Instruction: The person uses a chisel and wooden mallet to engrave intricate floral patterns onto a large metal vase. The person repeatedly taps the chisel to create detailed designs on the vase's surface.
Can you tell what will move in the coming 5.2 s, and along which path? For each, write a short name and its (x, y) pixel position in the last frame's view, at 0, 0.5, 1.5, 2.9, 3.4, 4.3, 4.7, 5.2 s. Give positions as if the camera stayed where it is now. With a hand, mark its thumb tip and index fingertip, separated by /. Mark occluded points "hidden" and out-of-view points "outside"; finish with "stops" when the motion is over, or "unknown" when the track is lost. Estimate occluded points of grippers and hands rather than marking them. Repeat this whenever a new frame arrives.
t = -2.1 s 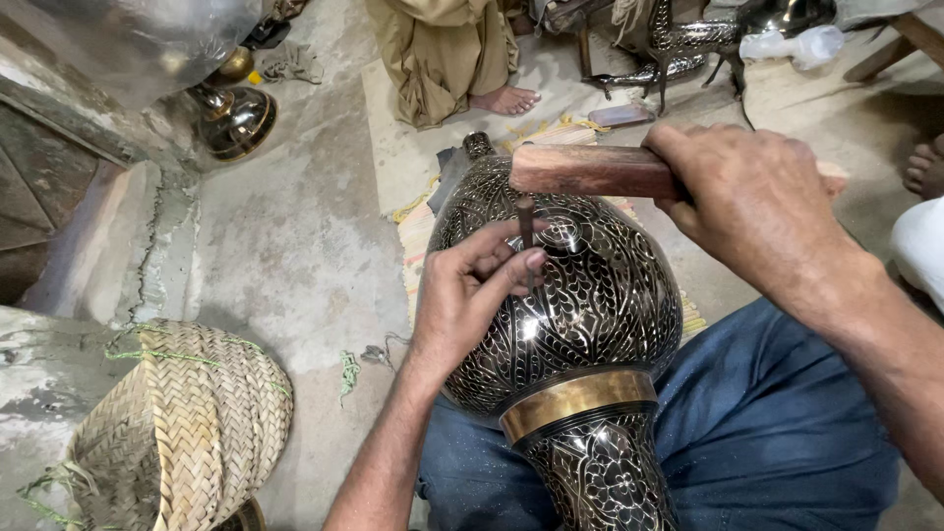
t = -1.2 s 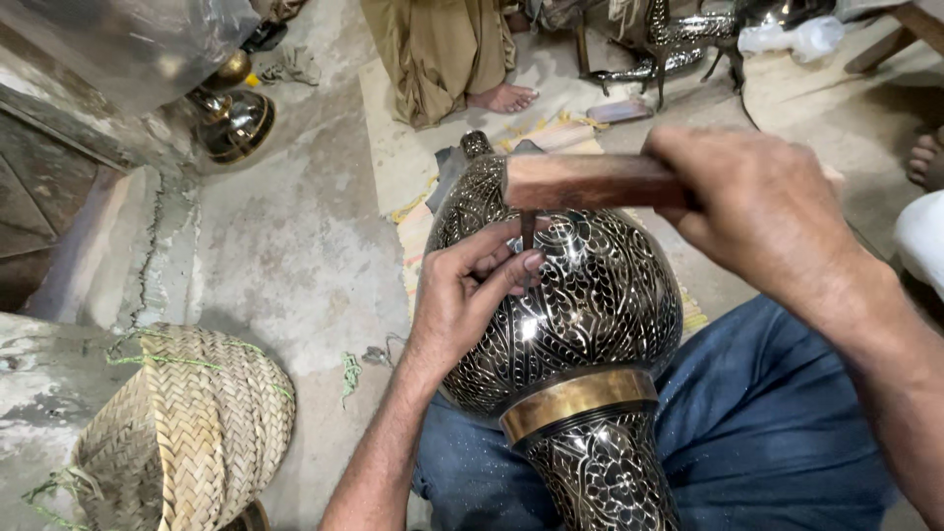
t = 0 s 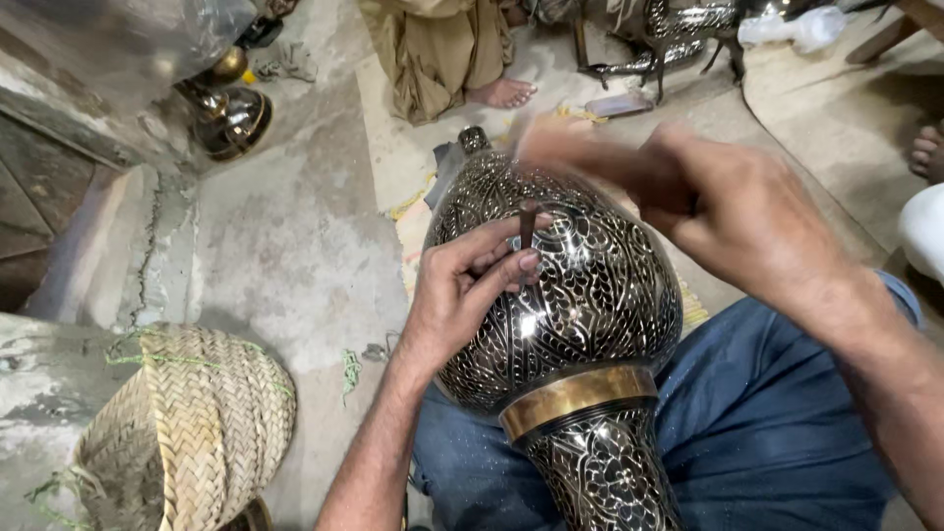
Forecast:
wooden mallet stick: (642, 168) (646, 180) (653, 161) (640, 184) (646, 183) (654, 146) (648, 174) (651, 152)
right hand: (650, 200)/(652, 168) (652, 196)/(658, 173) (671, 186)/(681, 156) (647, 206)/(653, 185) (644, 198)/(650, 159) (634, 214)/(639, 169) (654, 198)/(660, 181) (631, 216)/(636, 150)

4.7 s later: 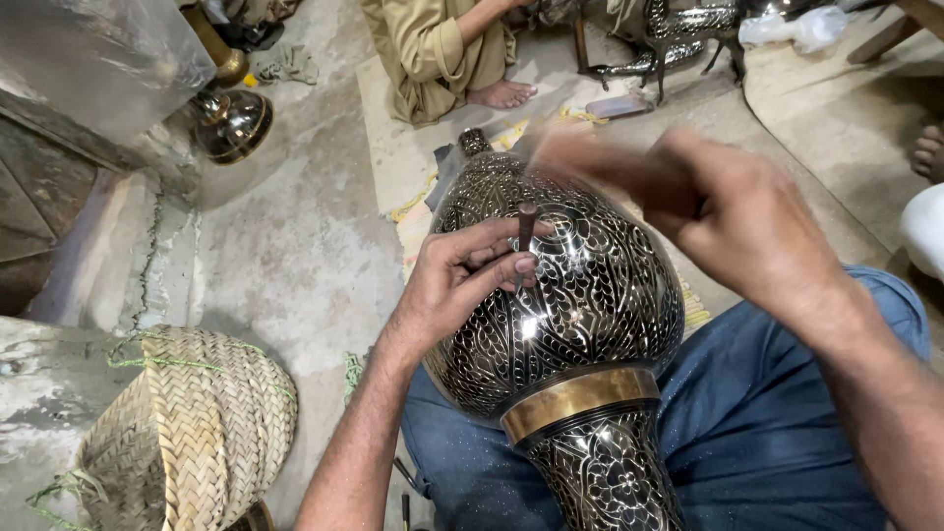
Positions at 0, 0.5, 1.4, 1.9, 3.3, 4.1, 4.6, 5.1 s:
wooden mallet stick: (649, 176) (652, 154) (638, 208) (648, 203) (642, 146) (689, 130) (644, 181) (646, 178)
left hand: (528, 264)/(540, 227) (528, 268)/(538, 227) (527, 264)/(529, 227) (526, 269)/(539, 231) (514, 254)/(518, 230) stops
right hand: (655, 200)/(662, 183) (632, 218)/(637, 152) (663, 220)/(664, 203) (654, 235)/(668, 199) (639, 192)/(638, 170) (652, 182)/(664, 174) (647, 193)/(651, 164) (642, 210)/(656, 176)

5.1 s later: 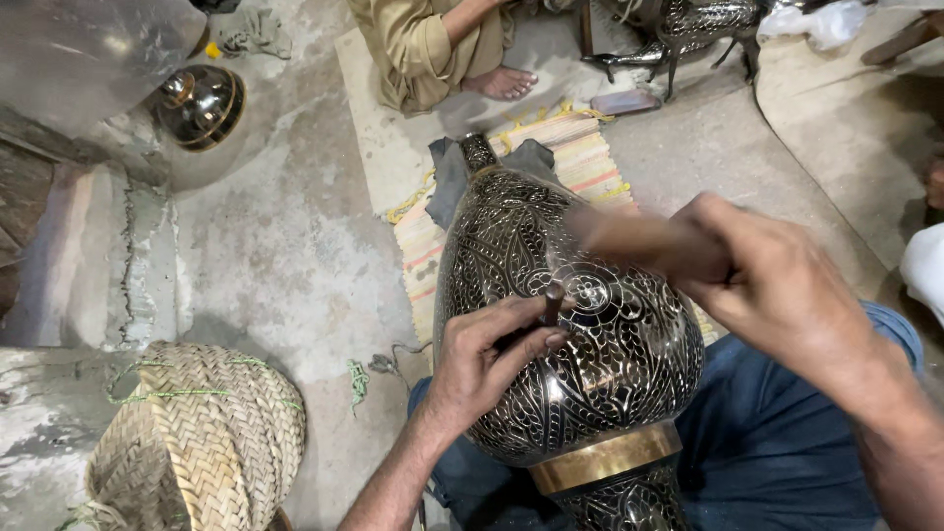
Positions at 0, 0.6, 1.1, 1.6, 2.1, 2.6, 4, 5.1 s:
wooden mallet stick: (679, 248) (673, 268) (658, 261) (725, 183) (674, 238) (753, 172) (792, 166) (655, 260)
small metal chisel: (552, 311) (550, 317) (540, 302) (549, 296) (550, 296) (549, 298) (546, 291) (549, 305)
right hand: (674, 281)/(689, 247) (661, 289)/(677, 252) (672, 279)/(664, 244) (675, 244)/(687, 248) (682, 237)/(689, 211) (691, 223)/(702, 233) (698, 231)/(702, 228) (681, 281)/(684, 235)

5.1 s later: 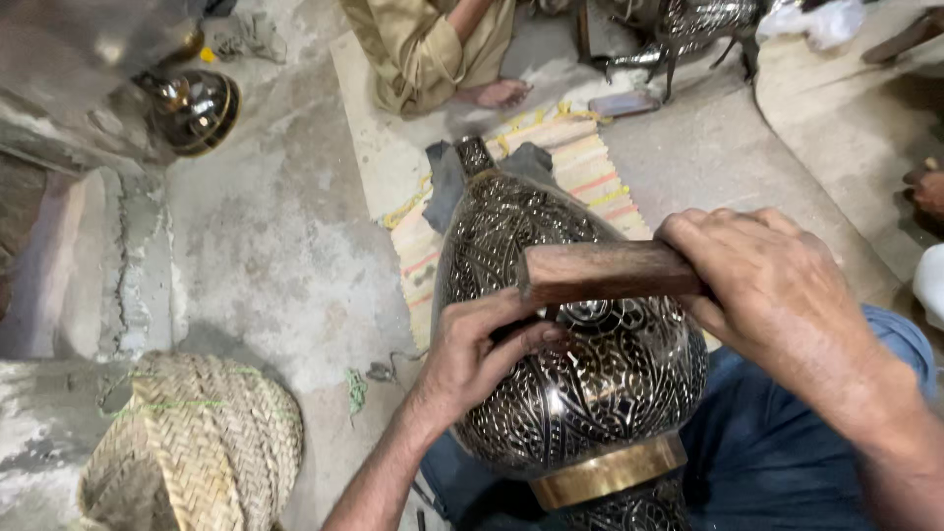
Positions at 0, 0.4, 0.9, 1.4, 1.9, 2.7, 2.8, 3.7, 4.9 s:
wooden mallet stick: (656, 268) (671, 267) (751, 174) (658, 265) (701, 298) (719, 266) (716, 285) (715, 297) (706, 292)
small metal chisel: (549, 314) (555, 315) (545, 306) (546, 310) (580, 312) (579, 317) stops
left hand: (549, 335)/(553, 298) (549, 335)/(555, 294) (544, 332)/(542, 299) (546, 330)/(542, 295) (581, 342)/(586, 314) (581, 346)/(582, 312) (583, 346)/(584, 310) (583, 346)/(588, 312) (587, 340)/(589, 302)
right hand: (684, 289)/(686, 243) (684, 277)/(700, 249) (684, 250)/(690, 251) (687, 283)/(687, 251) (705, 320)/(700, 263) (717, 297)/(718, 266) (717, 289)/(724, 264) (725, 308)/(724, 263) (711, 296)/(717, 272)

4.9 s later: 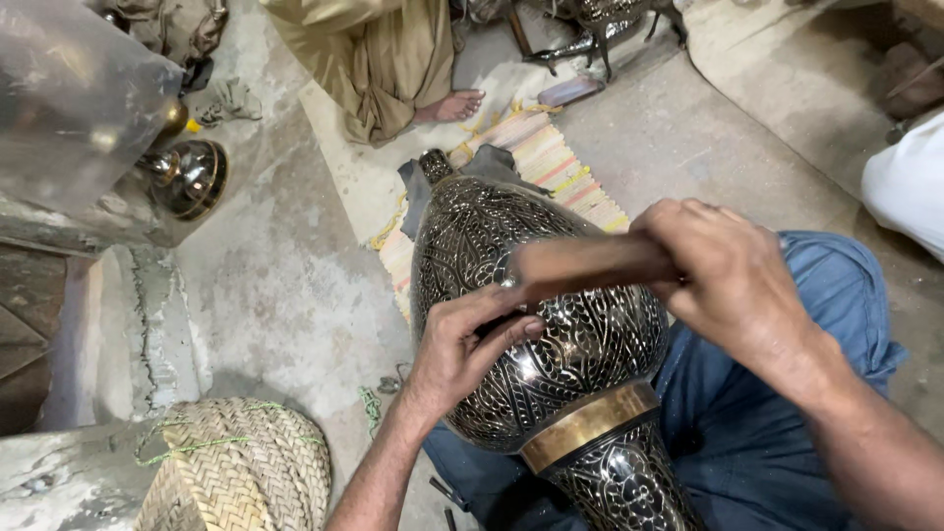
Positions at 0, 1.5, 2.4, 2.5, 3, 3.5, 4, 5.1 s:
wooden mallet stick: (637, 260) (615, 253) (633, 235) (622, 258) (628, 234) (623, 241) (626, 242) (601, 235)
small metal chisel: (528, 308) (533, 302) (536, 290) (533, 304) (535, 291) (534, 291) (518, 295) (485, 292)
left hand: (535, 324)/(533, 288) (533, 320)/(535, 282) (531, 319)/(534, 281) (535, 320)/(541, 290) (529, 322)/(532, 284) (530, 322)/(534, 283) (525, 315)/(513, 282) (495, 301)/(503, 286)
right hand: (644, 263)/(641, 239) (645, 271)/(626, 237) (631, 266)/(629, 252) (641, 254)/(639, 235) (618, 261)/(616, 243) (641, 274)/(626, 255) (630, 262)/(620, 213) (627, 249)/(610, 213)

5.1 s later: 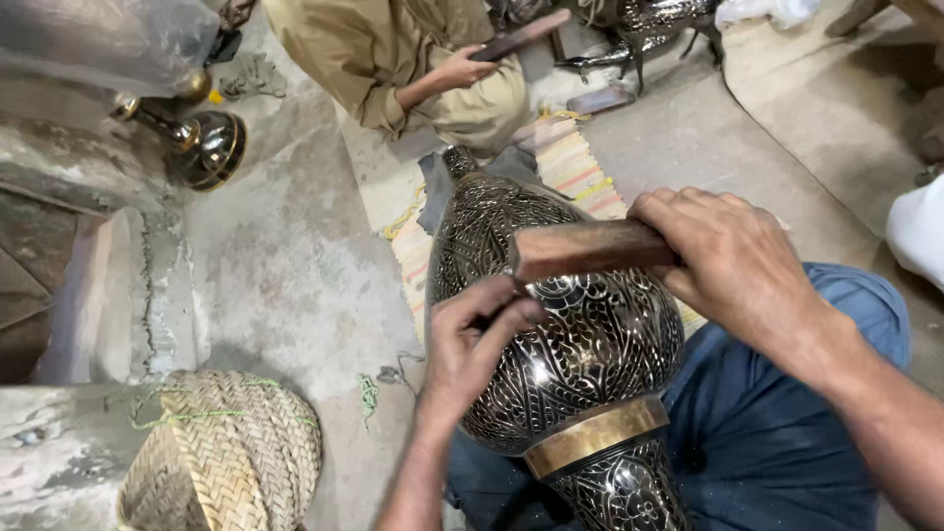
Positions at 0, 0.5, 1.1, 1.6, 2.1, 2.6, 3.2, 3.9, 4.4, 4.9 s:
wooden mallet stick: (637, 243) (595, 197) (580, 210) (579, 205) (581, 211) (584, 212) (583, 156) (605, 125) (594, 171) (592, 158)
small metal chisel: (518, 289) (501, 277) (507, 290) (506, 289) (506, 294) (509, 294) (510, 287) stops
left hand: (527, 298)/(536, 284) (519, 305)/(500, 277) (523, 308)/(501, 285) (522, 310)/(500, 286) (525, 311)/(507, 293) (523, 311)/(504, 288) stops
right hand: (662, 260)/(650, 222) (591, 211)/(582, 183) (581, 227)/(574, 196) (585, 220)/(570, 192) (590, 228)/(581, 198) (579, 225)/(560, 182) (600, 214)/(598, 187) (595, 199)/(606, 180) (591, 210)/(596, 193) (593, 221)/(584, 179)

